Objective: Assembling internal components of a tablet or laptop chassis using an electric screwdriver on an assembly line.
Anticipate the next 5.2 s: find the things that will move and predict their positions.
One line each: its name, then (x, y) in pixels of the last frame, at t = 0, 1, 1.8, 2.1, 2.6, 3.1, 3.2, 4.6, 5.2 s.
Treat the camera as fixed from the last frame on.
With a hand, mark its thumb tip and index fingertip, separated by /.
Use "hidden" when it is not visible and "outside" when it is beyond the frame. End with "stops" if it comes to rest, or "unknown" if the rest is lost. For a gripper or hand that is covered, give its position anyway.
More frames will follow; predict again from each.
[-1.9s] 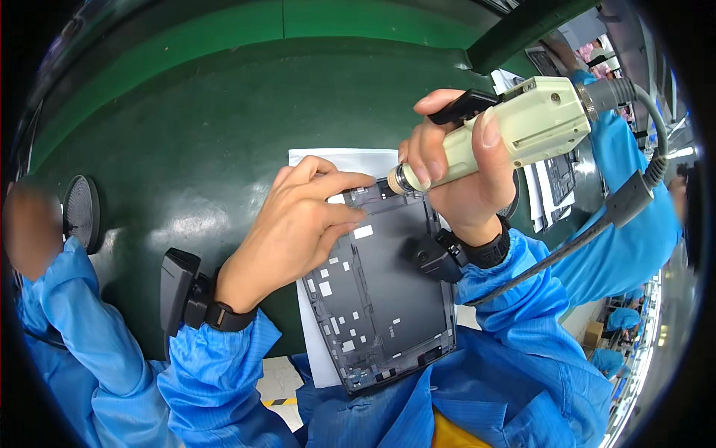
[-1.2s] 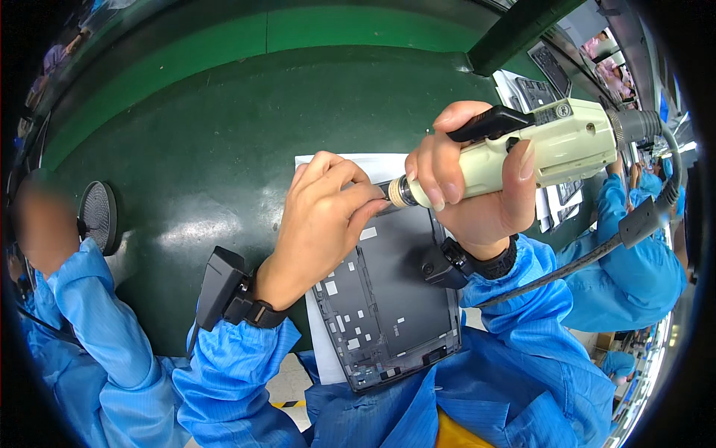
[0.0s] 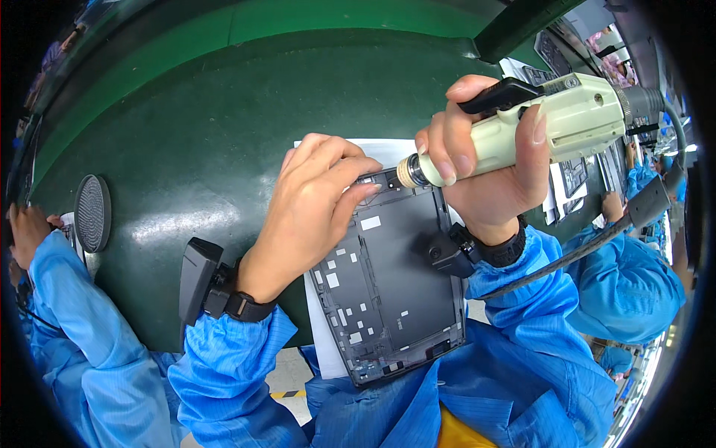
cream electric screwdriver: (526, 131) (527, 128) (516, 120) (512, 122) (507, 92) (598, 275) (575, 266) (559, 255) (558, 260)
tablet chassis on white sheet: (388, 278) (388, 278) (388, 278) (388, 278) (388, 278) (388, 278) (388, 278) (232, 2) outside
left hand: (367, 190)/(374, 168) (369, 193)/(371, 168) (358, 196)/(365, 172) (359, 195)/(366, 171) (364, 188)/(374, 164) (331, 245)/(365, 203) (293, 326)/(286, 326) (159, 67)/(165, 71) (153, 33)/(155, 18)
right hand: (546, 111)/(448, 90) (529, 100)/(440, 92) (492, 95)/(425, 100) (484, 101)/(413, 101) (468, 81)/(423, 79) (603, 280)/(588, 245) (586, 268)/(573, 241) (567, 249)/(557, 231) (569, 251)/(561, 234)

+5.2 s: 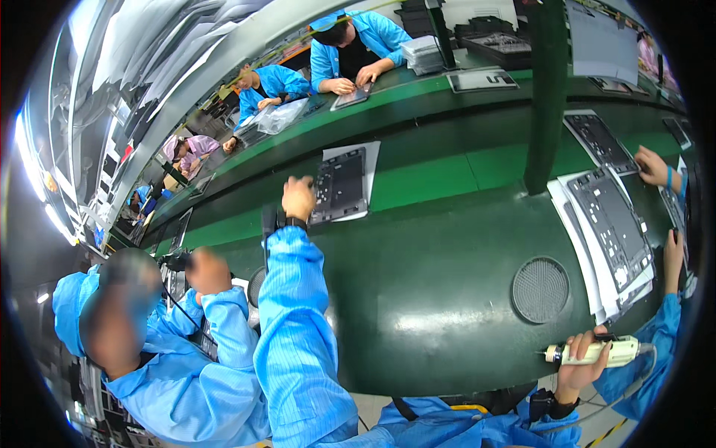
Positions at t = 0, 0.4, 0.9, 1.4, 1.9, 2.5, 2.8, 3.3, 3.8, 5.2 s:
cream electric screwdriver: (596, 353) (597, 353) (592, 359) (567, 368) (550, 360) (557, 369) (557, 370) (566, 368) (565, 364) (576, 361)
tablet chassis on white sheet: (340, 185) (365, 179) stops
tablet chassis on white sheet: (600, 141) (600, 141) (600, 141) (600, 141) (600, 141) (600, 141) (600, 141) (600, 141) (545, 149) (410, 185)
left hand: (312, 191)/(312, 179) (354, 208)/(340, 206) (420, 186)/(406, 191) (555, 175)/(540, 179) (549, 162)/(538, 165) (559, 158)/(546, 156) (588, 209)/(583, 207) (507, 138)/(505, 139) (519, 140)/(510, 143) (364, 182)/(368, 180)
right hand: (609, 341)/(599, 328) (605, 349)/(594, 331) (582, 357)/(574, 339) (562, 376)/(573, 358) (552, 368)/(560, 349) (555, 376)/(563, 353) (553, 380)/(560, 355) (557, 373)/(566, 350) stops

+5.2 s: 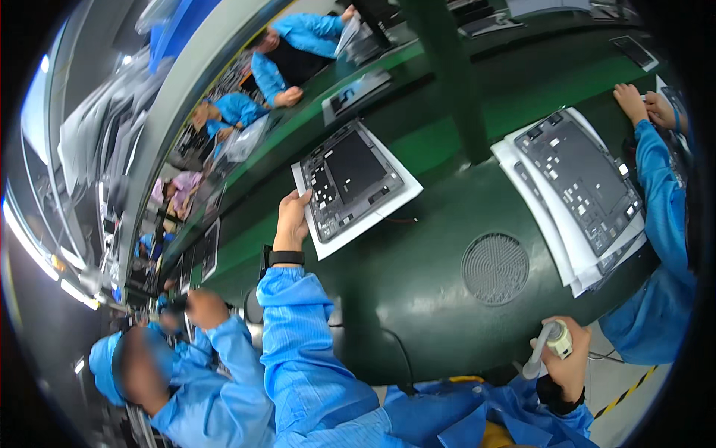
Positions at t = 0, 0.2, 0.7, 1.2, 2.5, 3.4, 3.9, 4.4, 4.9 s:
cream electric screwdriver: (558, 338) (570, 335) (579, 324) (577, 331) (604, 334) (512, 224) (518, 217) (517, 215) (443, 246)
tablet chassis on white sheet: (350, 181) (367, 251) (413, 325) (412, 326) (408, 338) stops
left hand: (312, 189)/(317, 185) (319, 257)/(324, 250) (368, 336)/(365, 322) (332, 397)/(333, 396) (367, 293)/(364, 280) (365, 297)/(361, 288) (360, 297)/(355, 288) (361, 297)/(355, 287) (378, 294)/(372, 287)
right hand: (535, 349)/(548, 329) (545, 341)/(556, 322) (549, 335)/(561, 318) (545, 337)/(558, 319) (627, 344)/(615, 290) (496, 211)/(481, 204) (501, 202)/(486, 197) (499, 201)/(486, 200) (453, 224)/(418, 207)

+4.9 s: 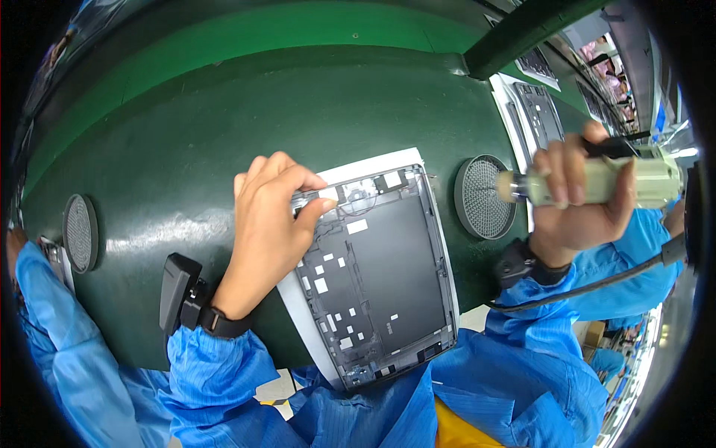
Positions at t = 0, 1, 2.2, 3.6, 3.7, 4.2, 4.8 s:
cream electric screwdriver: (599, 183) (441, 137) (586, 171) (388, 139) (371, 140) (386, 132) (583, 253)
left hand: (322, 202)/(315, 188) (326, 197)/(319, 183) (292, 223)/(321, 198) unknown
right hand: (628, 173)/(583, 118) (380, 120)/(343, 127) (580, 150)/(551, 134) (356, 105)/(299, 106) (344, 113)/(294, 114) (284, 159)/(265, 123) (604, 255)/(584, 216)

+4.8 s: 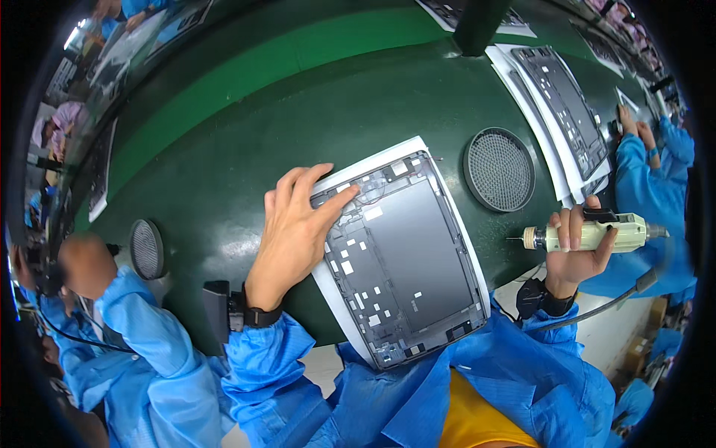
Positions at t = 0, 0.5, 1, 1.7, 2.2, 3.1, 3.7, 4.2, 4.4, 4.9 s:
cream electric screwdriver: (593, 233) (568, 249) (568, 252) (563, 249) (566, 250) (568, 254) (568, 256) (567, 251) stops
tablet chassis on white sheet: (399, 258) (399, 258) (378, 254) (263, 31) (229, 57) stops
tablet chassis on white sheet: (461, 13) (461, 13) (461, 13) (461, 13) (461, 13) (421, 3) outside (365, 147) (410, 243) (409, 247)
left hand: (328, 218)/(351, 192) (341, 359)/(333, 360) (303, 324)/(315, 317) (205, 73)/(212, 85) (212, 71)/(196, 69) (334, 6)/(322, 13) (294, 5)/(290, 7) (185, 145)/(196, 135) (259, 192)/(264, 171) (335, 191)/(336, 179)
right hand: (615, 233)/(590, 195) (589, 248)/(566, 216) (578, 251)/(559, 220) (573, 244)/(553, 221) (576, 248)/(553, 224) (563, 256)/(549, 231) (571, 256)/(549, 227) (578, 252)/(555, 221) (578, 251)/(559, 221) (582, 245)/(562, 216)

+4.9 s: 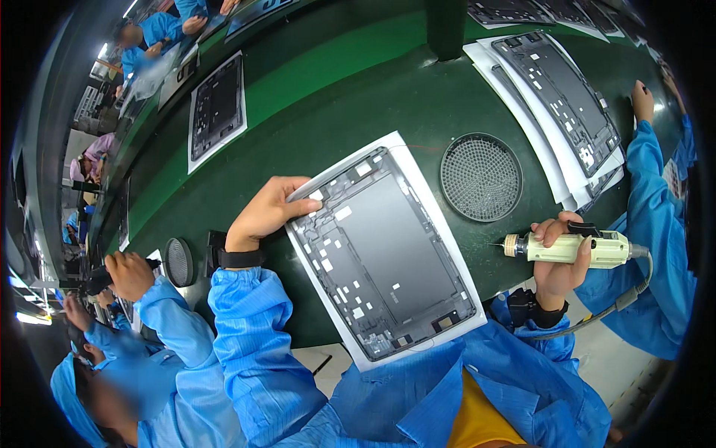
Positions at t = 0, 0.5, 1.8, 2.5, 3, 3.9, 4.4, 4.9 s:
cream electric screwdriver: (573, 249) hidden (536, 114) (532, 115) (421, 142) (348, 177) (371, 137) (360, 159)
tablet chassis on white sheet: (380, 252) (371, 251) (393, 260) stops
left hand: (320, 205)/(325, 195) (319, 198)/(309, 176) (327, 207)/(319, 196) (323, 203)/(318, 191) (377, 224)/(365, 208) (351, 216)/(348, 209) (362, 224)/(365, 211) (363, 222)/(366, 210)

